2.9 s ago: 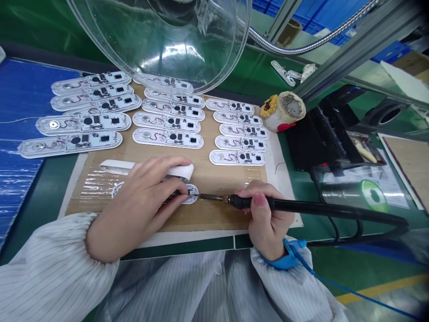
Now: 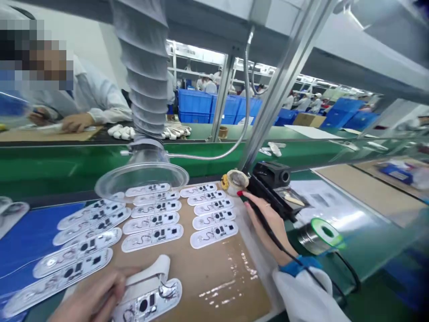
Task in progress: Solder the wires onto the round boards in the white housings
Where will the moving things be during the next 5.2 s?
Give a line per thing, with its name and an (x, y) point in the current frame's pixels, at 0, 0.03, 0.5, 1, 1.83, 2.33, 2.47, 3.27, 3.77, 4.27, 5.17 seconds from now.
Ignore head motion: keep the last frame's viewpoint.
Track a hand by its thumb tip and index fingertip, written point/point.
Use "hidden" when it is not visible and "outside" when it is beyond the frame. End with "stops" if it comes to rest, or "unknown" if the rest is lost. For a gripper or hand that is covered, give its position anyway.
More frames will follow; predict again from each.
black soldering iron: (258, 215) (257, 215) (224, 250) (217, 269) (202, 312) (216, 287) (213, 288) (254, 283) (252, 284) (251, 285) (251, 296)
white plastic housing: hidden hidden outside (8, 195) stops
white oval circuit board: hidden hidden (44, 170) (81, 184) stops
white plastic housing: hidden hidden hidden (52, 316) outside (148, 290) (142, 277) (155, 269) stops
white oval circuit board: (214, 234) (214, 234) (206, 253) (163, 303) (163, 303) (165, 298) (161, 313) (151, 309) stops
right hand: (254, 207)/(252, 198) (249, 206)/(247, 199) (215, 243)/(205, 237) unknown

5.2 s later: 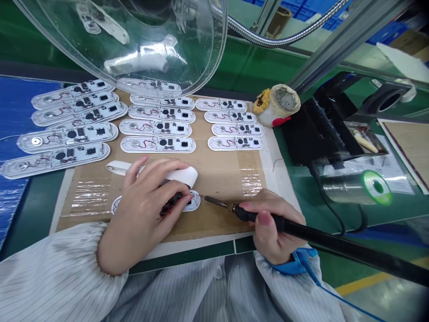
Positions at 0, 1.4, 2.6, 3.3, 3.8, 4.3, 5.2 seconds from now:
black soldering iron: (280, 224) (270, 210) (272, 232) (297, 221) (287, 219) (275, 216) (283, 206)
left hand: (185, 192)/(185, 198) (177, 204)/(183, 208) (176, 203)/(178, 211) (166, 201)/(186, 202) (173, 200)/(187, 201) (178, 199)/(181, 203) (175, 201)/(184, 200)
right hand: (259, 210)/(244, 211) (231, 196)/(238, 172) (249, 220)/(233, 223) (287, 205)/(264, 208) (273, 203)/(253, 208) (246, 204)/(235, 205) (256, 193)/(258, 176)

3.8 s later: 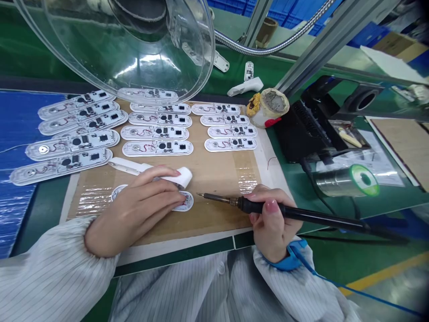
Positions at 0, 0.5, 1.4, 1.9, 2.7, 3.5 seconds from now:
black soldering iron: (278, 210) (268, 209) (274, 199) (215, 212) (215, 212) (246, 205)
right hand: (265, 197)/(248, 203) (242, 199)/(231, 201) (250, 189)/(251, 172) (184, 212)/(193, 169) (184, 211)/(193, 169) (210, 200)/(221, 168)

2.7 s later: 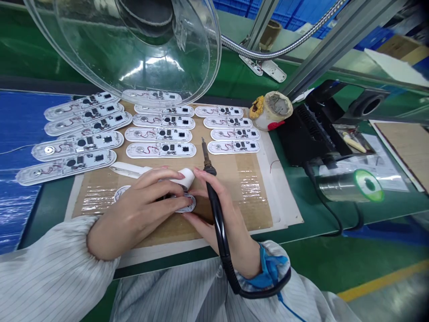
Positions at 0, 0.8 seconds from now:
black soldering iron: (218, 215) (250, 209)
left hand: (179, 205)/(192, 205) (174, 201)/(182, 206)
right hand: (187, 213)/(196, 172) (212, 202)/(225, 172)

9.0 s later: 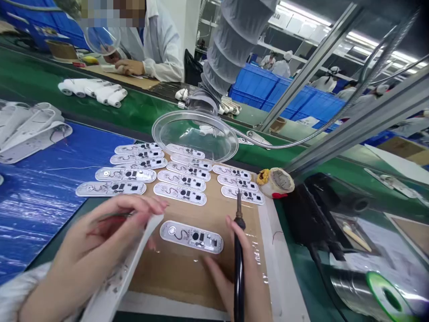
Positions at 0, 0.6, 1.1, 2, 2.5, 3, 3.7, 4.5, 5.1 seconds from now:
black soldering iron: (239, 264) (219, 261) (278, 282) (266, 282) (267, 280) (264, 287) (223, 271) (221, 263) (264, 273)
white oval circuit board: (192, 237) (166, 240) (166, 240) (165, 242) (165, 242) (165, 242) (164, 246) (167, 236) (167, 237)
right hand: (208, 251)/(223, 221) (190, 257)/(211, 219) (258, 261)/(249, 260) (248, 263)/(238, 265) (246, 261)/(237, 266) (243, 266)/(234, 266) (188, 265)/(210, 222) (189, 259)/(210, 221) (238, 256)/(244, 235)

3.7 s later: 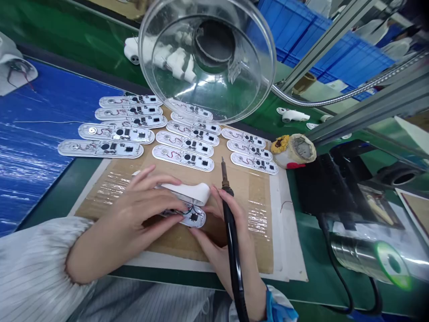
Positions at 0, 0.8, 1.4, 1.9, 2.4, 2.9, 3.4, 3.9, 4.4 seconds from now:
black soldering iron: (232, 237) (230, 231) (279, 243) (286, 263) (279, 257) (298, 267) (291, 262) (278, 254) (297, 266)
white plastic housing: (176, 189) (177, 181) stops
white oval circuit board: (168, 211) (170, 202) stops
left hand: (179, 210)/(187, 213) (199, 211)/(206, 218) (193, 208)/(189, 217) (195, 209)/(193, 216) (196, 209)/(194, 218) (196, 209)/(198, 215) (195, 207)/(198, 210) (199, 206)/(196, 211) (198, 207)/(198, 213)
right hand: (193, 229)/(219, 190) (194, 224)/(220, 188) (249, 224)/(258, 204) (263, 240)/(251, 243) (253, 238)/(245, 239) (282, 245)/(268, 245) (269, 239)/(256, 242) (253, 235)/(244, 236) (278, 241)/(264, 242)

